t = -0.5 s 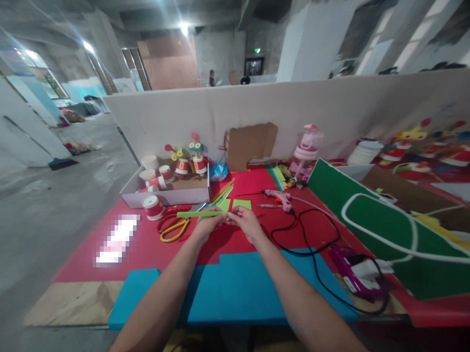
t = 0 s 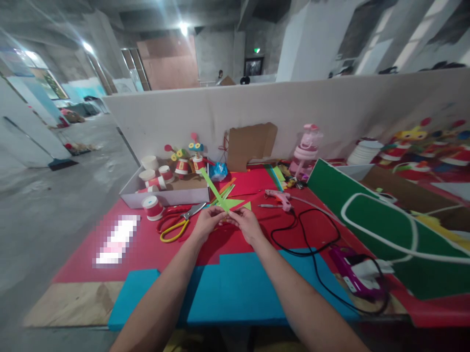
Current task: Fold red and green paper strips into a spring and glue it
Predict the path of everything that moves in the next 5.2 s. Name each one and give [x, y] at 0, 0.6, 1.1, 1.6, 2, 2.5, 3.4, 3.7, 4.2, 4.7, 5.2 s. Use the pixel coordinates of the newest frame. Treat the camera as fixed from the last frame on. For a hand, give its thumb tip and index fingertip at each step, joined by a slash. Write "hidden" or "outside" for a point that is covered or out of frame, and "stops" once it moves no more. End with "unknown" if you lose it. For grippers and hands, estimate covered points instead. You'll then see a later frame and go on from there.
right hand: [228, 211]/[232, 212] [226, 213]/[226, 213] [228, 212]/[228, 211] [229, 210]/[229, 209] [231, 209]/[232, 208] [228, 211]/[230, 211] [228, 211]/[230, 212] [227, 212]/[231, 213] [234, 205]/[235, 211] [272, 193]/[270, 195] [228, 216]/[228, 214]

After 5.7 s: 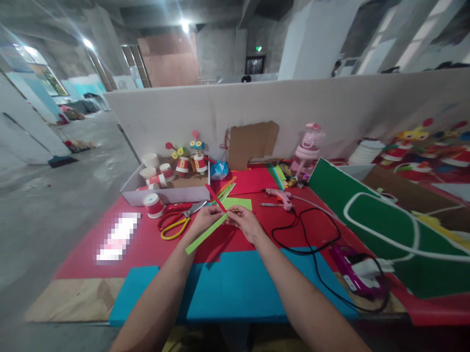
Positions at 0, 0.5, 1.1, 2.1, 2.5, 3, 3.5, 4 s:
red and green paper strip spring: [222, 217] [224, 212] [224, 210] [225, 208] [225, 209] [224, 209] [225, 208] [223, 202]
right hand: [228, 212]/[229, 211] [230, 209]/[231, 209] [228, 210]/[228, 210] [228, 210]/[228, 210] [227, 211]/[228, 210] [227, 211]/[227, 210] [228, 210]/[230, 209] [237, 203]/[237, 205]

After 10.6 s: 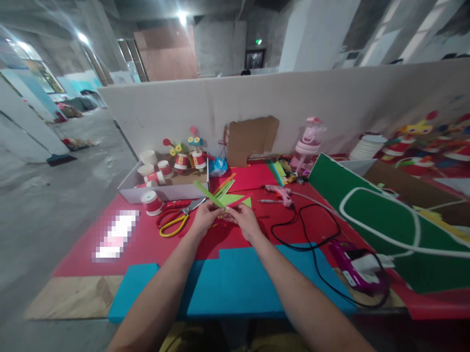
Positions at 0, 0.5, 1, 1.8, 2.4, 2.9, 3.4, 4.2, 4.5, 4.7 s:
right hand: [226, 207]/[228, 208] [225, 208]/[227, 210] [229, 204]/[233, 204] [227, 207]/[230, 204] [225, 209]/[229, 207] [226, 208]/[230, 205] [234, 200]/[234, 204] [227, 208]/[227, 207] stops

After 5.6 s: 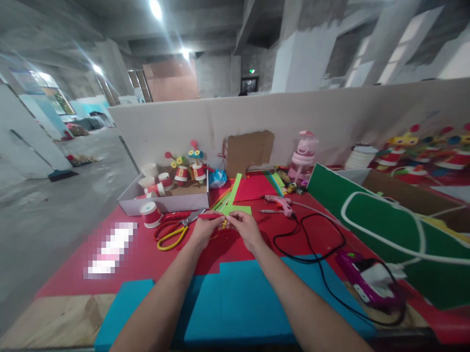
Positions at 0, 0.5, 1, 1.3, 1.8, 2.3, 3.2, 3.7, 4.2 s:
red and green paper strip spring: [226, 214] [227, 215] [225, 215] [225, 215] [222, 220] [226, 214] [220, 213] stops
left hand: [226, 217]/[224, 220] [225, 215]/[223, 219] [225, 214]/[223, 218] [225, 216]/[223, 218] [225, 215]/[225, 217] [229, 219]/[227, 216] [220, 211]/[219, 215] [214, 209]/[213, 213] [212, 207]/[211, 211]

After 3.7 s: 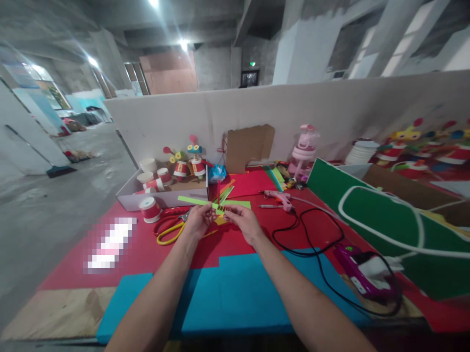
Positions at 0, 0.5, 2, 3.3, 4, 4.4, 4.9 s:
left hand: [213, 204]/[213, 208] [212, 202]/[210, 206] [216, 205]/[215, 205] [219, 205]/[217, 207] [223, 210]/[222, 209] stops

